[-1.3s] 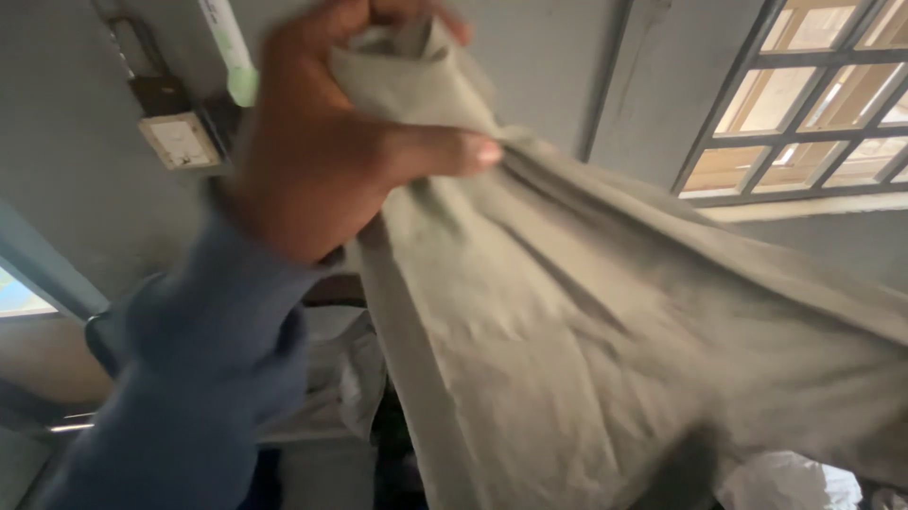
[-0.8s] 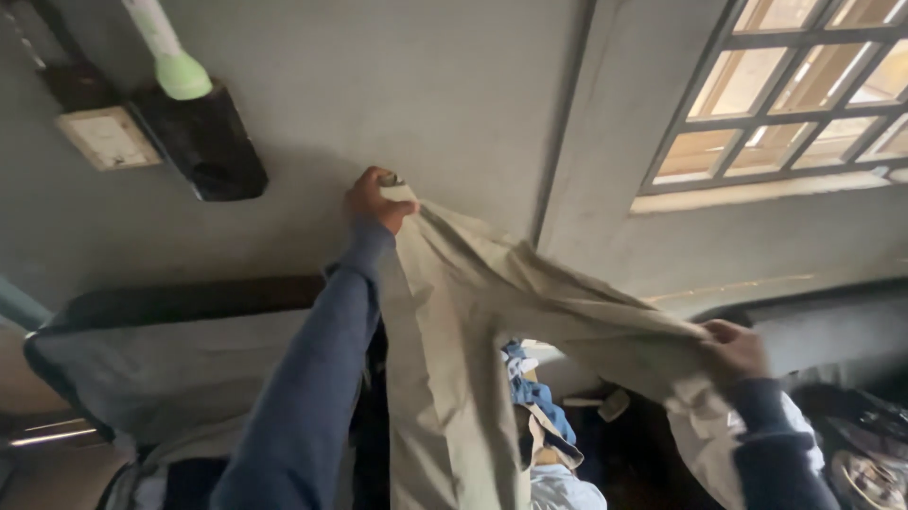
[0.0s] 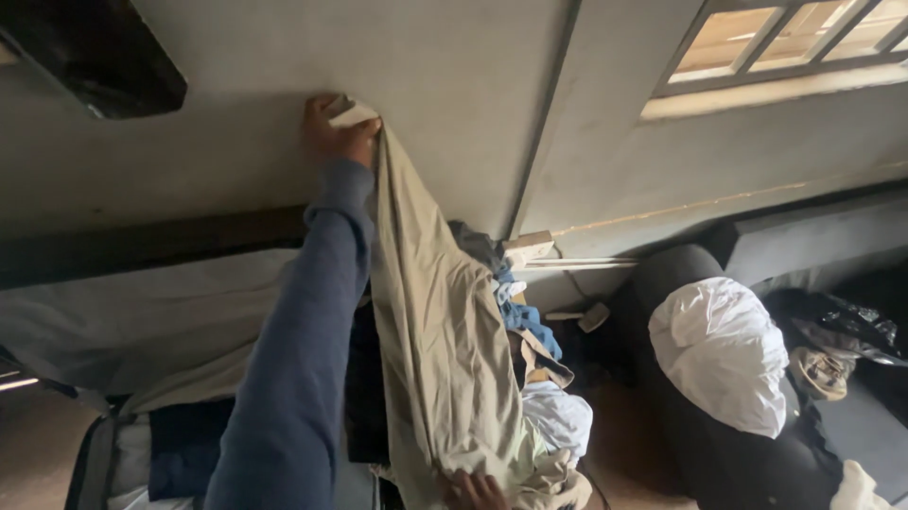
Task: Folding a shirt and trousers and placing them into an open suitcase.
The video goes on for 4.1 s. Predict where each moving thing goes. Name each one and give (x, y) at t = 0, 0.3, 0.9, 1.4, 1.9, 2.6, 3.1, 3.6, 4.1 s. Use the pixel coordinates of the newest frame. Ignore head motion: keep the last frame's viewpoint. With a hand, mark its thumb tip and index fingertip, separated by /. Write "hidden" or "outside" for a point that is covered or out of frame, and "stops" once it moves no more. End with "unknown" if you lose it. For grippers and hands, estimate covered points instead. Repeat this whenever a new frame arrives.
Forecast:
khaki trousers: (440, 333) (446, 328) (440, 321) (433, 310) (440, 304) (435, 295) (434, 304) (434, 300) (440, 298)
left hand: (377, 122)/(338, 102) (391, 119)/(351, 97) (383, 145)/(308, 125) (403, 363)/(363, 355) (442, 434)/(398, 427) (424, 436)/(422, 433) (421, 460)/(423, 463) (411, 445)/(412, 442) (443, 428)/(446, 392)

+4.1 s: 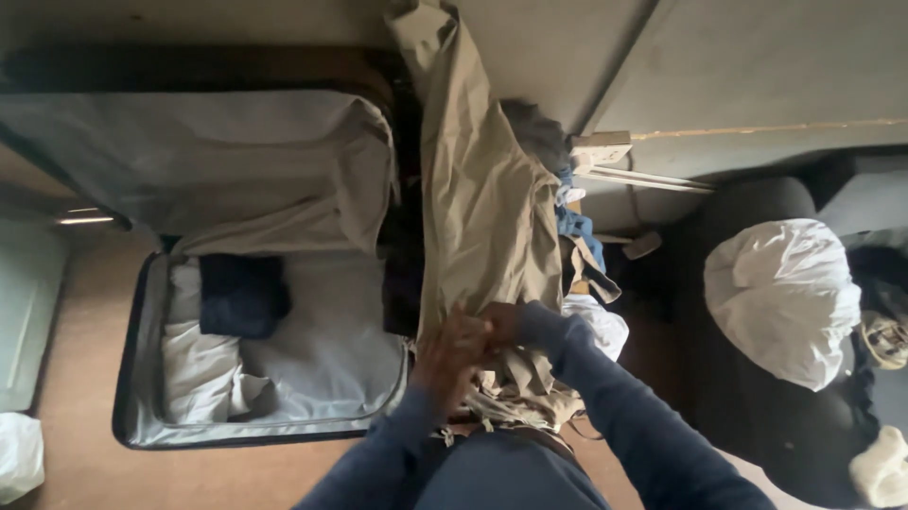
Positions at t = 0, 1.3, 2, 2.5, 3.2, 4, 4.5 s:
khaki trousers: (490, 227) (475, 217) (470, 204) (476, 197) (444, 233) (444, 258) (450, 249)
left hand: (478, 359)/(486, 326) (463, 312)/(458, 300) (449, 256)/(431, 246) (449, 348)/(448, 339) (416, 309)/(424, 296) (393, 326)/(388, 300) (368, 321)/(390, 290)
right hand: (488, 348)/(480, 336) (545, 327)/(541, 316) (476, 322)/(459, 277) (478, 311)/(451, 269) (422, 341)/(405, 305) (422, 304)/(422, 282) (386, 374)/(399, 284)

